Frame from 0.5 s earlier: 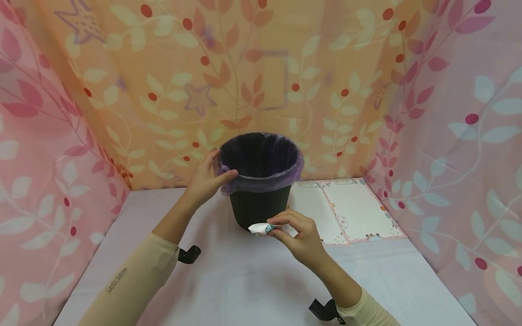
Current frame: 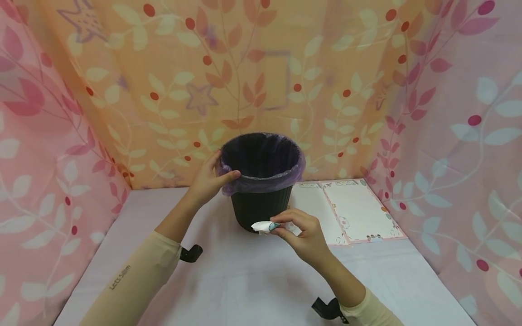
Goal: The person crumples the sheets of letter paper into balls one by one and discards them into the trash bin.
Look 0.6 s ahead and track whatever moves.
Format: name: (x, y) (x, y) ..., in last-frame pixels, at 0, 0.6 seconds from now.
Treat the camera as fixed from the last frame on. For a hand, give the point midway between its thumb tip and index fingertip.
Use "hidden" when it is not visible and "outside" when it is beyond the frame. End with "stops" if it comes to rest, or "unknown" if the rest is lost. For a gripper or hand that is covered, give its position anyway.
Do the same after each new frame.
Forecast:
crumpled white paper wad: (264, 226) (279, 168)
right hand: (271, 227) (287, 170)

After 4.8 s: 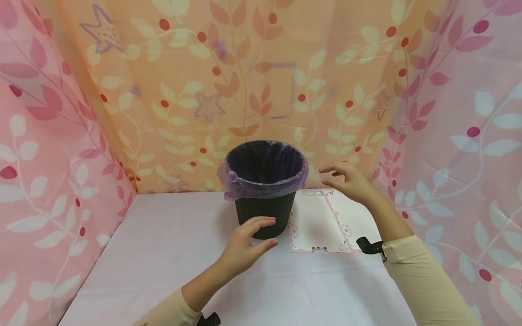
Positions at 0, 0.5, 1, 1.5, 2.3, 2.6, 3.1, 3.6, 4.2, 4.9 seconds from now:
pink-bordered letter paper: (317, 220) (317, 220) (317, 220) (316, 220) (317, 225) (319, 231) (319, 236) (317, 248) (313, 262) (312, 262)
left hand: (276, 234) (293, 238) (299, 239) (302, 243) (298, 250) (297, 256) (296, 259) (288, 269) (279, 284) (279, 283)
right hand: (321, 177) (325, 188) (325, 197) (325, 205) (325, 217) (328, 218) (328, 220) (329, 224) (331, 234) (331, 236)

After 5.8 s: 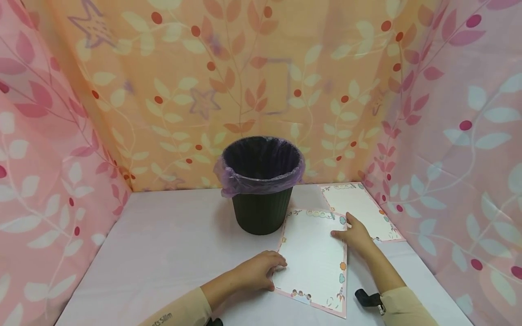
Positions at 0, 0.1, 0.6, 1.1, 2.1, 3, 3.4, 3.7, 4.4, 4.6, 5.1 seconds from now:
pink-bordered letter paper: (313, 258) (313, 258) (314, 256) (319, 247) (329, 242) (288, 228) (265, 220) (263, 222) (258, 215) (258, 212) (254, 201)
left hand: (279, 281) (280, 281) (280, 281) (282, 269) (289, 253) (248, 253) (227, 249) (224, 250) (224, 235) (225, 229) (224, 218)
right hand: (339, 223) (343, 223) (343, 228) (351, 222) (369, 219) (330, 203) (307, 197) (303, 197) (303, 196) (306, 196) (304, 202)

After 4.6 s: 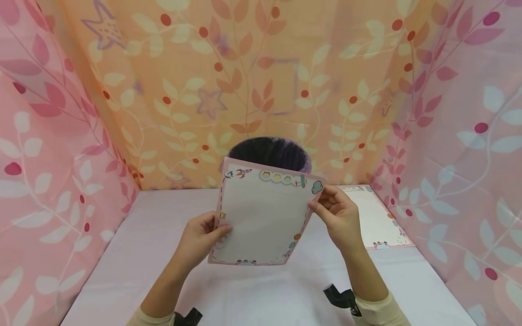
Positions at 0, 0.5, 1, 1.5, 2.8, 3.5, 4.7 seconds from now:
pink-bordered letter paper: (262, 213) (258, 202) (257, 215) (262, 216) (260, 226) (278, 214) (254, 211)
left hand: (229, 229) (228, 219) (236, 228) (236, 218) (253, 232) (251, 230) (241, 227)
right hand: (312, 198) (309, 204) (286, 218) (281, 219) (269, 227) (285, 211) (260, 233)

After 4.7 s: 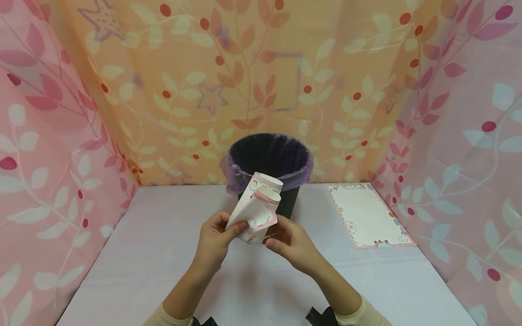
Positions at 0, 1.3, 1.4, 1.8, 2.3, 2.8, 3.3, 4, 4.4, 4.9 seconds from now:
pink-bordered letter paper: (254, 210) (248, 242) (250, 243) (258, 244) (268, 239) (259, 242) (258, 235) (265, 233) (263, 227) (256, 233)
left hand: (242, 226) (244, 230) (245, 231) (250, 230) (261, 241) (249, 236) (253, 232) (257, 233) (259, 232) (252, 235)
right hand: (261, 232) (263, 236) (262, 237) (260, 240) (274, 233) (262, 234) (267, 231) (270, 228) (271, 222) (260, 237)

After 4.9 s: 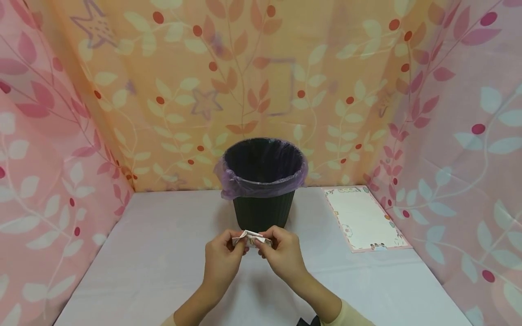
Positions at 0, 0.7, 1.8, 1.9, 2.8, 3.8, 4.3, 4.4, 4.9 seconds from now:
pink-bordered letter paper: (251, 238) (256, 239) (262, 237) (266, 235) (256, 245) (256, 245) (258, 238) (258, 240) (253, 239)
left hand: (246, 240) (255, 244) (258, 239) (259, 240) (252, 242) (253, 250) (251, 244) (253, 243) (253, 240)

